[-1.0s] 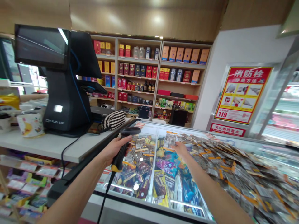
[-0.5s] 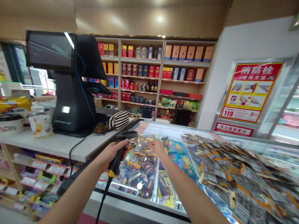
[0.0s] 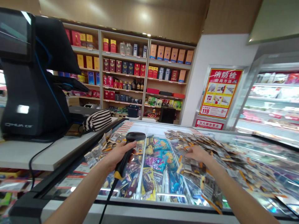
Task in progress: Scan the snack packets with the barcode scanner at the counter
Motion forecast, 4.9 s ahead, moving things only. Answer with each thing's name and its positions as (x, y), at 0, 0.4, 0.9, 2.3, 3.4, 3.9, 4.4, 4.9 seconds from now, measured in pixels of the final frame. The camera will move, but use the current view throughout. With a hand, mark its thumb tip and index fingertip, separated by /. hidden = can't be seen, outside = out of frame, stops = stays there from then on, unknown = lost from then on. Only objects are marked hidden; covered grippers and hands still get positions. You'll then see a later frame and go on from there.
black and yellow barcode scanner: (127, 154) (131, 154) (132, 157) (100, 153) (136, 148) (202, 150) (194, 145) (188, 156)
clear snack packet with orange edge: hidden (186, 154) (172, 139) (149, 142) hidden hidden hidden hidden
clear snack packet with orange edge: hidden hidden hidden hidden hidden (189, 154) (172, 146) (159, 140)
left hand: (137, 142)/(135, 148) (141, 143)/(139, 148) (143, 145)/(140, 150) (113, 140)/(112, 145) (143, 137)/(142, 142) (193, 154)/(185, 149) unknown
right hand: (186, 155)/(189, 157) (188, 159)/(189, 155) (173, 142)/(173, 140) (150, 142)/(150, 139) (154, 142)/(149, 140) (202, 144)/(198, 146) (197, 138)/(190, 141) (187, 144)/(181, 149)

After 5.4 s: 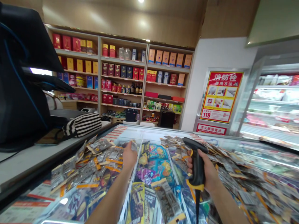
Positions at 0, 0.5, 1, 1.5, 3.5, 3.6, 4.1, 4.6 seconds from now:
black and yellow barcode scanner: (197, 163) (210, 161) (213, 160) (195, 167) (213, 160) (219, 162) (212, 166) (201, 168)
clear snack packet with orange edge: (167, 200) (167, 200) (169, 202) (152, 152) (135, 148) (137, 148) (141, 147) hidden
left hand: (133, 150)/(131, 142) (138, 157)/(137, 153) (167, 194)/(164, 181) (148, 157)/(147, 156) (136, 150)/(131, 145) (140, 151)/(133, 145) (189, 166)/(180, 153) unknown
right hand: (197, 151)/(191, 153) (209, 149)/(204, 152) (213, 150)/(208, 151) (194, 154)/(186, 155) (212, 150)/(205, 151) (219, 151)/(211, 152) (212, 155)/(205, 156) (200, 154)/(192, 155)

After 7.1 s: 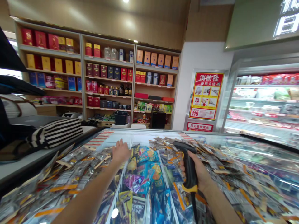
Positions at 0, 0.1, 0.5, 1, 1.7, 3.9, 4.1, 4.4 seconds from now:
black and yellow barcode scanner: (189, 166) (188, 166) (192, 163) (181, 172) (189, 168) (178, 171) (178, 171) (176, 161)
clear snack packet with orange edge: hidden hidden (155, 147) (150, 148) (130, 147) hidden hidden hidden
clear snack packet with orange edge: hidden hidden hidden hidden hidden hidden (145, 151) (129, 144)
left hand: (133, 149)/(128, 146) (144, 146)/(140, 143) (156, 149)/(153, 149) (148, 153)/(146, 150) (127, 149)/(124, 146) unknown
right hand: (187, 153)/(182, 157) (187, 153)/(182, 157) (192, 150)/(187, 157) (180, 156)/(172, 164) (188, 154)/(181, 157) (177, 152)/(170, 158) (176, 153)/(169, 159) (174, 146)/(170, 153)

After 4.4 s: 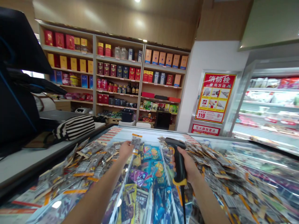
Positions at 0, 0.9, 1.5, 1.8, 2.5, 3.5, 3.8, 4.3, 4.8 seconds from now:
black and yellow barcode scanner: (179, 162) (192, 161) (192, 160) (195, 159) (177, 163) (177, 166) (190, 167) (198, 174) (187, 176)
clear snack packet with orange edge: hidden hidden hidden hidden hidden (128, 145) (105, 147) hidden hidden
clear snack packet with orange edge: hidden hidden hidden hidden (158, 167) (158, 167) (158, 167) (161, 171) (145, 155)
left hand: (133, 146)/(132, 144) (157, 156)/(157, 149) unknown
right hand: (177, 148)/(173, 154) (190, 148)/(188, 153) (191, 149)/(187, 151) (194, 148)/(189, 150) (176, 149)/(170, 153) (176, 151)/(169, 154) (187, 154)/(182, 158) (195, 160)/(191, 165) (184, 159)/(178, 164)

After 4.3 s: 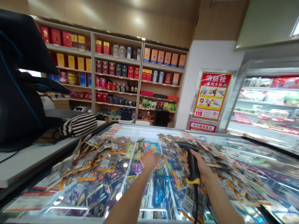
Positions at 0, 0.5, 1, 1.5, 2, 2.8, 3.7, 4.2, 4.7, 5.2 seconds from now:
black and yellow barcode scanner: (192, 162) (183, 164) (169, 164) (184, 158) (209, 161) (196, 161) (174, 165) (185, 161) (192, 162) (199, 163)
clear snack packet with orange edge: (160, 162) (147, 148) (141, 147) (119, 143) hidden hidden hidden hidden hidden hidden
clear snack packet with orange edge: hidden hidden hidden hidden hidden (170, 166) (145, 148) (127, 148) hidden hidden
left hand: (159, 157)/(151, 151) (144, 148)/(138, 138) (137, 146)/(133, 137) (115, 140)/(113, 133) (182, 184)/(182, 165) (171, 162)/(164, 154) (141, 146)/(138, 140) (126, 144)/(126, 138) (127, 152)/(132, 149) (167, 157)/(163, 152)
right hand: (190, 151)/(187, 155) (181, 150)/(176, 154) (167, 149)/(162, 157) (183, 146)/(179, 151) (206, 149)/(201, 152) (193, 149)/(189, 153) (173, 150)/(168, 155) (184, 149)/(180, 154) unknown

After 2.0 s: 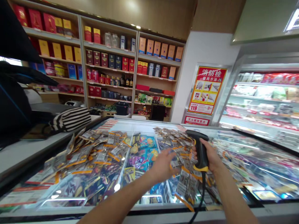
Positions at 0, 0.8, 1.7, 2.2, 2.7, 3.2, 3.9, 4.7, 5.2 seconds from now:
black and yellow barcode scanner: (201, 151) (189, 152) (169, 156) (180, 151) (186, 152) (192, 153) (181, 153) (168, 151) (181, 149)
clear snack packet with orange edge: hidden (165, 157) (141, 141) (123, 141) hidden hidden hidden hidden hidden
clear snack packet with orange edge: hidden hidden hidden hidden hidden hidden (153, 145) (138, 138) (104, 134)
left hand: (176, 172)/(176, 155) (166, 153)/(159, 147) (137, 139)/(133, 134) (121, 137)/(121, 132) (123, 146)/(128, 143) (163, 149)/(159, 144) (153, 144)/(151, 144) (134, 140)/(133, 140) (105, 132)/(100, 130)
right hand: (199, 140)/(194, 143) (187, 141)/(183, 144) (168, 141)/(163, 147) (179, 140)/(175, 145) unknown

